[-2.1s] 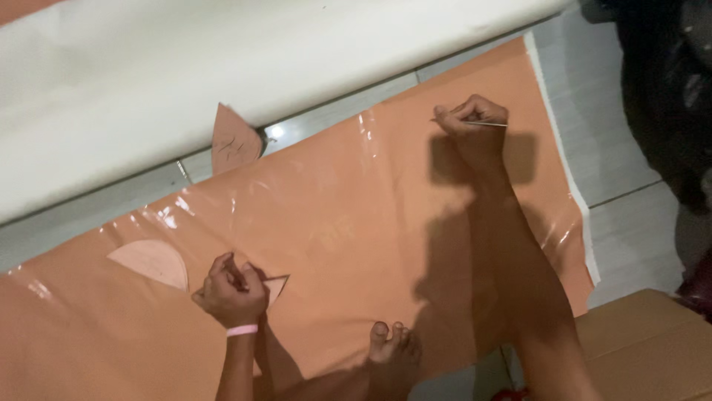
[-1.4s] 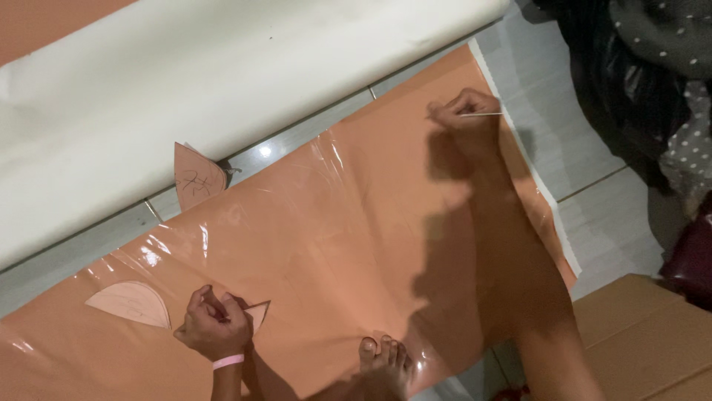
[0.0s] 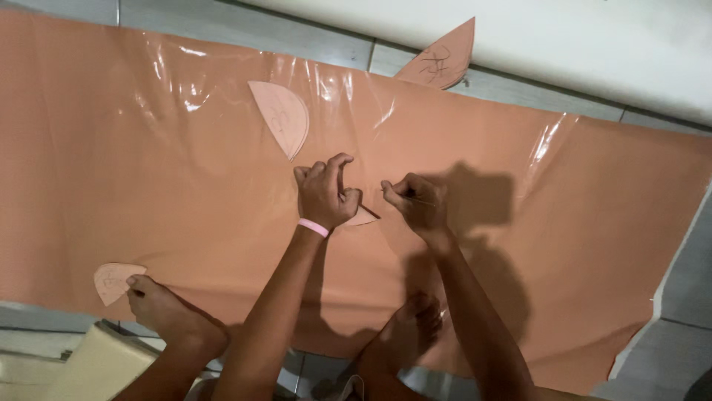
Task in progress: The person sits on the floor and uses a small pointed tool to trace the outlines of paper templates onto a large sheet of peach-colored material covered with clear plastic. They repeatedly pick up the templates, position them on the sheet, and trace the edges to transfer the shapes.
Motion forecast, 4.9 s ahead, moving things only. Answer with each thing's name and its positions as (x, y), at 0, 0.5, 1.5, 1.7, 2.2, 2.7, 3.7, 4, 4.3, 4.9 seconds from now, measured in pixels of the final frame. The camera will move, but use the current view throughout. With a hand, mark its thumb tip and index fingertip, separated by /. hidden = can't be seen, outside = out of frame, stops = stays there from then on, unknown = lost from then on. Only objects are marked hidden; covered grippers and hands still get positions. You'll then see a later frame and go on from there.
thin pointed tracing tool: (409, 197) (447, 196) (512, 213) (510, 212) (563, 220) (563, 217) (678, 235) (670, 231) (682, 233) (623, 233)
pink half-leaf paper template: (354, 215) (356, 212) (364, 204) (365, 203) (367, 200) (365, 196) (367, 197) (367, 196) stops
left hand: (348, 189)/(351, 159) (348, 184)/(351, 159) (355, 178)/(360, 153) (354, 178)/(360, 152) (356, 175)/(361, 149) (353, 171)/(358, 145) (357, 170)/(360, 146) (358, 170)/(361, 145) (356, 170)/(360, 145) (371, 164)/(366, 149)
right hand: (386, 186)/(399, 199) (422, 177)/(431, 189) (492, 193)/(496, 202) (491, 191)/(493, 205) (545, 194)/(548, 208) (542, 195)/(549, 212) (658, 204)/(659, 224) (653, 204)/(653, 222) (660, 205)/(662, 222) (647, 235)/(634, 222)

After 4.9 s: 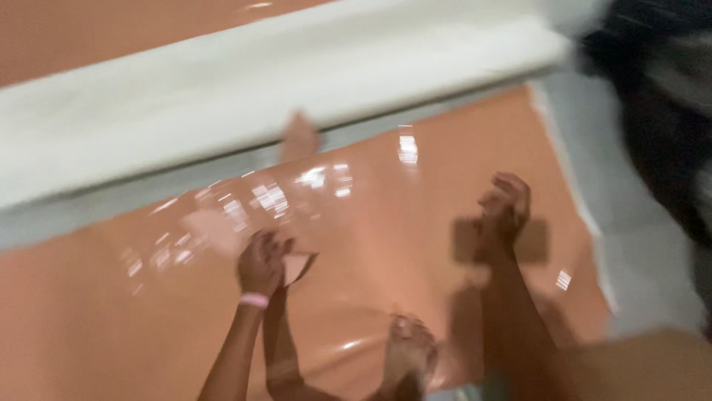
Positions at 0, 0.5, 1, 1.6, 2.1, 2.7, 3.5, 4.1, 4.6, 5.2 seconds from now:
thin pointed tracing tool: (496, 198) (292, 299) (302, 271) (229, 250) (72, 324) (74, 308) outside outside stops
pink half-leaf paper template: (293, 266) (114, 360) (63, 390) outside outside outside outside outside outside outside
left hand: (280, 243)/(272, 233) (102, 370)/(101, 326) (45, 400)/(50, 392) outside outside outside outside outside outside outside
right hand: (511, 192)/(498, 187) (277, 284)/(270, 267) (289, 260)/(286, 249) (222, 251)/(207, 234) (67, 312)/(57, 290) (72, 288)/(60, 271) outside outside outside outside

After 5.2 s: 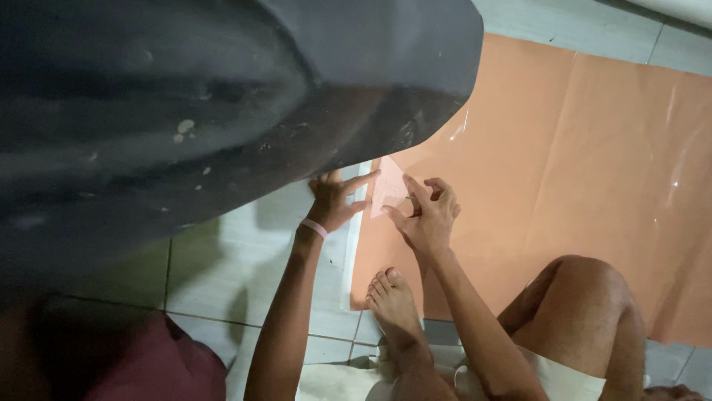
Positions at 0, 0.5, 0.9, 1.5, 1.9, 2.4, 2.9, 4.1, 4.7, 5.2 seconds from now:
thin pointed tracing tool: (409, 198) (408, 200) (409, 202) (382, 217) (385, 215) (402, 159) (410, 214) (392, 228) (388, 225) (381, 227)
pink half-leaf paper template: (387, 187) (385, 189) (387, 189) (382, 188) (388, 184) (386, 184) (388, 190) (366, 225) (359, 221) (356, 224)
left hand: (368, 207)/(377, 174) (367, 206)/(376, 175) (370, 211)/(377, 179) (393, 218)/(398, 194) (398, 213)/(390, 192) (385, 212)/(399, 180) (379, 195)/(388, 190) (360, 238)/(341, 217) (354, 252)/(346, 231) (353, 254)/(343, 233)
right hand: (384, 213)/(406, 183) (382, 214)/(404, 183) (383, 216)/(405, 186) (393, 216)/(384, 213) (391, 223)/(379, 225) (403, 170)/(395, 158) (411, 230)/(402, 210) (373, 246)/(388, 207) (368, 240)/(378, 208) (364, 243)/(373, 210)

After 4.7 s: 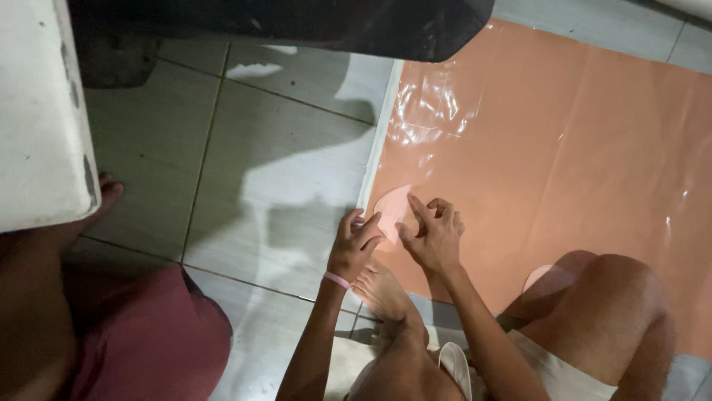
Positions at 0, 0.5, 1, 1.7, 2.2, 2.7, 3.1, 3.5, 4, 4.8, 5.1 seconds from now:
thin pointed tracing tool: (419, 217) (412, 219) (411, 219) (412, 220) (446, 219) (395, 239) (390, 218) (419, 188) (434, 197) (457, 211) (390, 215)
pink half-leaf paper template: (392, 211) (389, 213) (388, 213) (387, 214) (389, 223) (392, 216) (397, 213) (388, 213) (385, 210) (419, 248) (424, 248)
left hand: (382, 240)/(378, 218) (380, 242)/(375, 220) (381, 243)/(375, 219) (384, 242)/(373, 219) (400, 234)/(401, 210) (396, 239)/(398, 221) (405, 245)/(409, 234) (406, 225)/(398, 208) (381, 223)/(381, 220) (421, 277)/(426, 252) (418, 277)/(419, 260)
right hand: (398, 229)/(412, 201) (394, 232)/(407, 202) (395, 232)/(407, 202) (393, 234)/(406, 204) (434, 211)/(439, 197) (395, 250)/(390, 247) (396, 229)/(385, 225) (438, 198)/(417, 187) (402, 260)/(388, 249) (459, 189)/(417, 211) (383, 216)/(375, 209)

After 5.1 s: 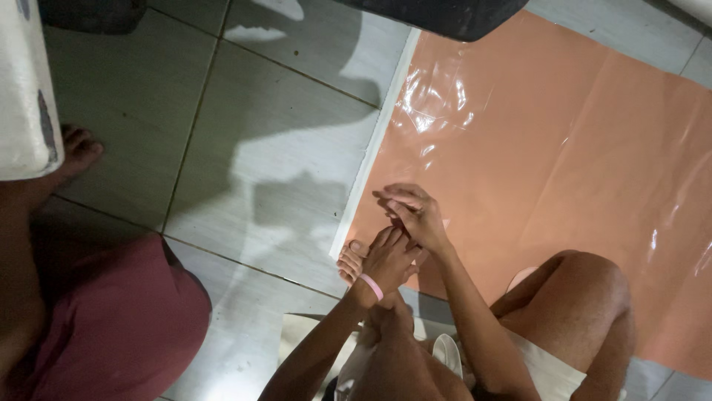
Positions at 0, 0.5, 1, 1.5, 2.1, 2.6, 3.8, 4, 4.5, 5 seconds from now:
thin pointed tracing tool: (398, 200) (398, 203) (401, 206) (454, 186) (445, 173) (587, 238) (572, 314) (581, 316) (537, 261) (534, 257)
pink half-leaf paper template: (425, 238) (427, 240) (428, 242) (426, 247) (430, 247) (411, 226) (454, 134) (438, 114) stops
pink half-round paper template: (522, 277) (522, 277) (522, 277) (522, 277) (522, 277) (522, 277) (539, 331) (543, 312) (495, 188) (470, 175)
left hand: (415, 267)/(418, 249) (412, 269)/(418, 251) (414, 270)/(419, 252) (421, 278)/(427, 253) (423, 278)/(431, 254) (408, 232)/(401, 217) (457, 160)/(440, 131) (452, 159)/(437, 123) (457, 189)/(460, 152) (447, 203)/(474, 160)
right hand: (391, 201)/(384, 192) (381, 196)/(388, 204) (381, 198)/(388, 207) (438, 173)/(445, 180) (440, 165)/(446, 172) (581, 234)/(578, 225) (528, 330)/(548, 312) (532, 305)/(549, 299) (500, 257)/(515, 238) (520, 257)/(521, 237)

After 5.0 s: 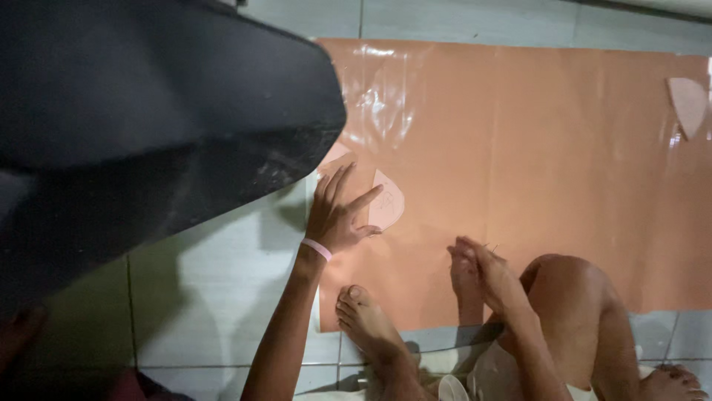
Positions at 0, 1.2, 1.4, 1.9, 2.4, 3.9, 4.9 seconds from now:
thin pointed tracing tool: (482, 250) (398, 226) (398, 226) (376, 205) (375, 237) (388, 178) (438, 254)
pink half-round paper template: (385, 202) (378, 207) (377, 208) (369, 208) (375, 201) (388, 203) (400, 210)
left hand: (378, 233)/(382, 186) (369, 241)/(373, 193) (370, 241)/(373, 193) (392, 251)/(399, 219) (398, 261)/(405, 233) (378, 218)/(385, 200) (384, 236)/(397, 197)
right hand: (469, 255)/(463, 234) (383, 229)/(397, 199) (384, 229)/(396, 200) (404, 211)/(393, 199) (378, 242)/(373, 244) (397, 180)/(390, 170) (441, 258)/(430, 246)

